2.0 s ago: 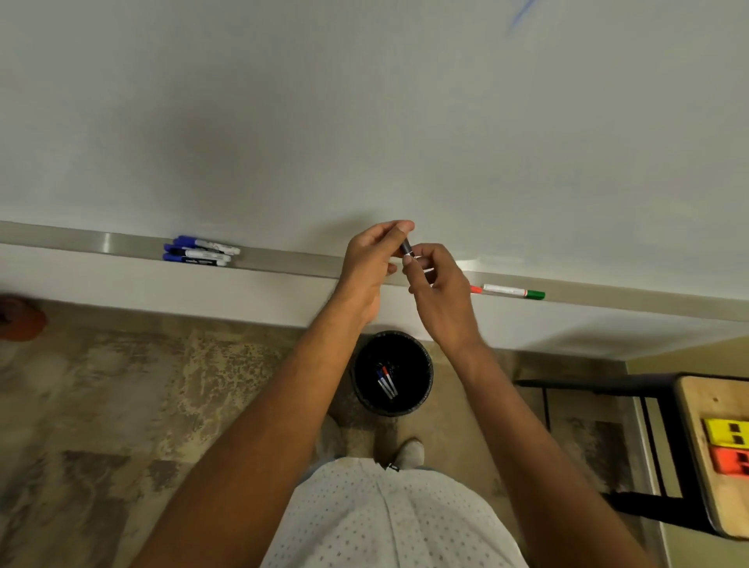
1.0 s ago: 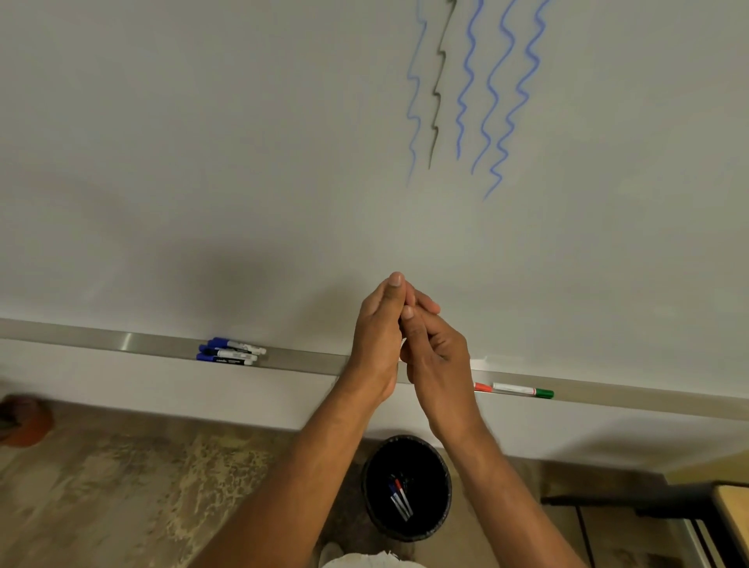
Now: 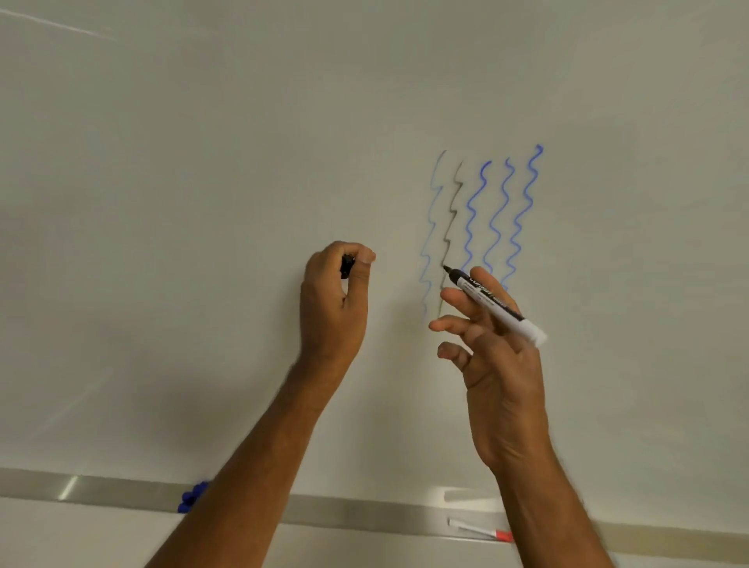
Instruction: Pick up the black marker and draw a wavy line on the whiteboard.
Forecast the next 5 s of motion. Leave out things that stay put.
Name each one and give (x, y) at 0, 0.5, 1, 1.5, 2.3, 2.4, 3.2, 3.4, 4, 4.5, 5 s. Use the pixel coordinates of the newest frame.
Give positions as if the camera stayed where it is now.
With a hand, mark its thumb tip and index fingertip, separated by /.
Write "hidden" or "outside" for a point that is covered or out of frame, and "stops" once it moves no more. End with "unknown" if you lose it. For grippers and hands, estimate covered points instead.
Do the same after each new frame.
black marker: (496, 307) (448, 244) (429, 220) (422, 287) (438, 384) (446, 399) (412, 499) (398, 505) (367, 509) (332, 507) (273, 532)
left hand: (360, 253)/(369, 260) (357, 219)/(347, 185) (361, 229)/(347, 191) (359, 229)/(346, 193) (364, 288)/(353, 257) (364, 315)/(362, 292) (345, 445)/(375, 453) (341, 453)/(374, 460) (322, 467)/(328, 470) (291, 471)/(295, 470) (241, 510)/(235, 504)
right hand: (469, 326)/(466, 279) (433, 229)/(435, 213) (416, 210)/(423, 189) (411, 279)/(415, 259) (426, 382)/(426, 370) (432, 394)/(435, 385) (417, 505)/(404, 491) (401, 517)/(394, 497) (369, 532)/(364, 511) (324, 520)/(321, 510) (276, 541)/(269, 530)

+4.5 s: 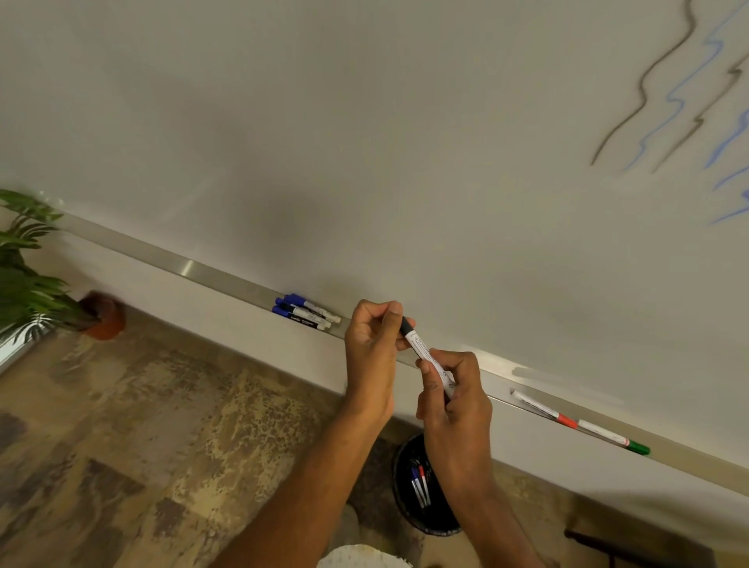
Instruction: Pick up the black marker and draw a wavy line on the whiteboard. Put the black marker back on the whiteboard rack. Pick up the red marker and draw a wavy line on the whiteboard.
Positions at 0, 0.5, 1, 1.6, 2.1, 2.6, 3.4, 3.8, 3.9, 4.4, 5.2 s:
black marker: (426, 354) (354, 352) (354, 332) (352, 341) (362, 343) (354, 339) stops
red marker: (544, 409) (544, 409) (544, 409) (544, 409) (544, 409) (544, 409) (539, 409) (536, 408) (538, 405) (567, 415) (596, 382)
left hand: (394, 311)/(397, 311) (332, 328)/(325, 321) (318, 324)/(310, 305) (321, 333)/(313, 309) (344, 340)/(336, 316) (442, 389)/(439, 360) (526, 406)/(525, 389) (514, 401)/(523, 396) (520, 396)/(526, 393) (563, 395)/(562, 383) (623, 340)/(627, 348)
right hand: (427, 366)/(425, 356) (361, 362)/(356, 352) (371, 342)/(362, 334) (372, 349)/(363, 337) (384, 354)/(381, 339) (472, 398)/(474, 378) (562, 416)/(556, 412) (558, 416)/(557, 415) (561, 415)/(561, 413) (569, 430)/(576, 431) (624, 396)/(606, 378)

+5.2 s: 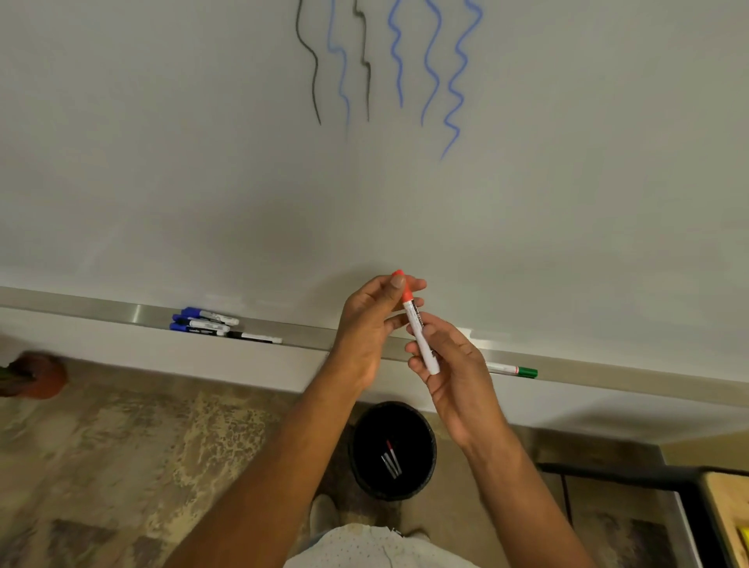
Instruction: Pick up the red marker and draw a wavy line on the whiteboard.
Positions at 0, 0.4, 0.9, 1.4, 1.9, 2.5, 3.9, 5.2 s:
red marker: (417, 323) (395, 320) (361, 319) (325, 318) (314, 247) outside (264, 33) (332, 342)
left hand: (403, 279)/(416, 286) (388, 280)/(405, 295) (351, 265)/(374, 297) (317, 250)/(346, 282) (228, 128)/(244, 171) outside outside (278, 275)/(292, 294)
right hand: (426, 330)/(413, 317) (395, 305)/(377, 330) (353, 291)/(324, 287) (325, 276)/(307, 324) (312, 235)/(301, 235) outside (228, 15)/outside (327, 353)/(318, 333)

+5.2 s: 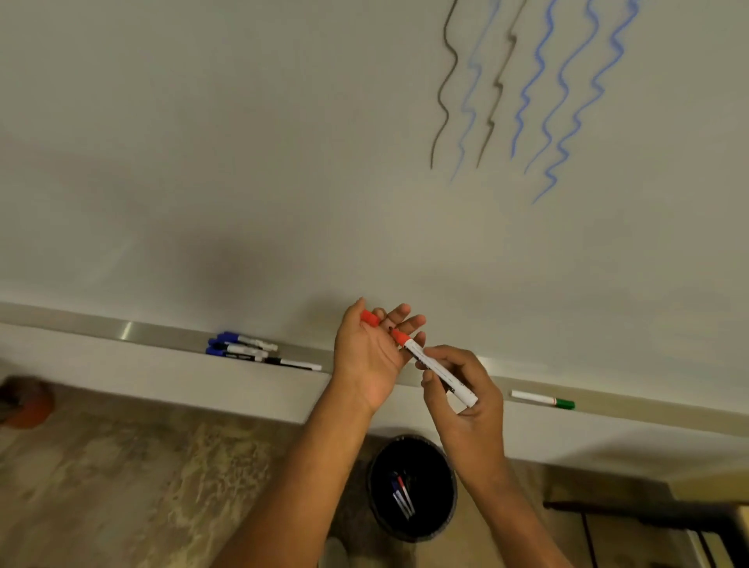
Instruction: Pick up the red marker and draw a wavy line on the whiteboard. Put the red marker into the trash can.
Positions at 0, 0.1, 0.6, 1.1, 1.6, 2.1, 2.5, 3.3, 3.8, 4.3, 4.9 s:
red marker: (434, 367) (440, 384) (461, 419) (468, 436) (463, 460) (461, 473) (445, 485) (431, 508) (414, 493) stops
left hand: (369, 301)/(388, 320) (383, 318)/(402, 337) (427, 369)/(446, 386) (462, 394)/(466, 402) (451, 424)/(452, 431) (442, 436)/(445, 441) (435, 459)/(428, 457) (404, 496)/(399, 485) (408, 493)/(404, 477) (411, 492)/(408, 474) (469, 485)/(463, 463)
right hand: (429, 378)/(425, 358) (439, 396)/(435, 374) (483, 438)/(476, 416) (498, 456)/(501, 437) (494, 474)/(494, 465) (485, 476)/(485, 469) (464, 483)/(461, 478) (445, 513)/(439, 515) (439, 504)/(438, 505) (439, 497)/(438, 502) (497, 487)/(494, 479)

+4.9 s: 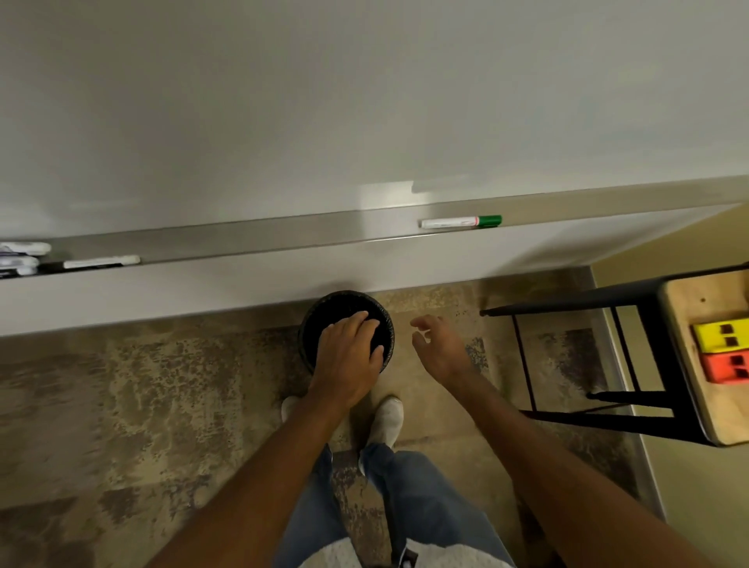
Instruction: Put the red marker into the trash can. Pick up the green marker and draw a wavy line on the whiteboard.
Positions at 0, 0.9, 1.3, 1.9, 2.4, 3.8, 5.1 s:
green marker: (461, 223) (461, 223) (443, 227) (444, 208) (445, 194) hidden hidden
left hand: (378, 347)/(371, 323) (406, 252)/(397, 223) (395, 266)/(388, 229) (399, 266)/(390, 228) (356, 212)/(378, 216) outside unknown
right hand: (416, 335)/(412, 326) (471, 224)/(469, 206) (466, 224)/(460, 216) (460, 214)/(458, 213) (441, 197)/(455, 185) outside unknown

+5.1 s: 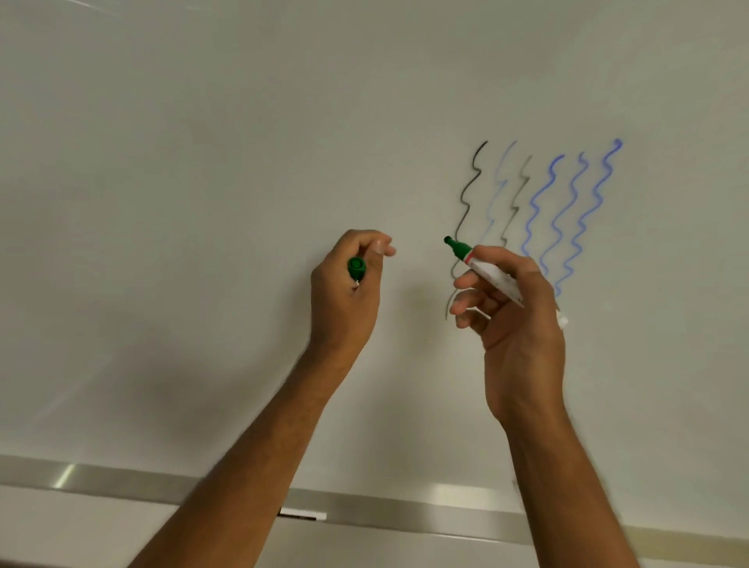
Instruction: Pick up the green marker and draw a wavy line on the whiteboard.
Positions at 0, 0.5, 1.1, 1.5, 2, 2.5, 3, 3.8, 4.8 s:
green marker: (501, 279) (465, 191) (454, 275) (441, 329) (438, 370) (503, 454) (531, 543) outside outside
left hand: (376, 242)/(388, 242) (391, 241)/(386, 200) (389, 248)/(382, 208) (389, 275)/(383, 235) (392, 319)/(381, 280) (429, 395)/(422, 389) (456, 465)/(481, 479) (498, 529)/(498, 528) outside
right hand: (508, 262)/(474, 252) (456, 185)/(465, 157) (443, 270)/(444, 251) (432, 323)/(433, 310) (429, 371)/(432, 349) (488, 447)/(500, 444) (524, 550)/(533, 535) outside outside

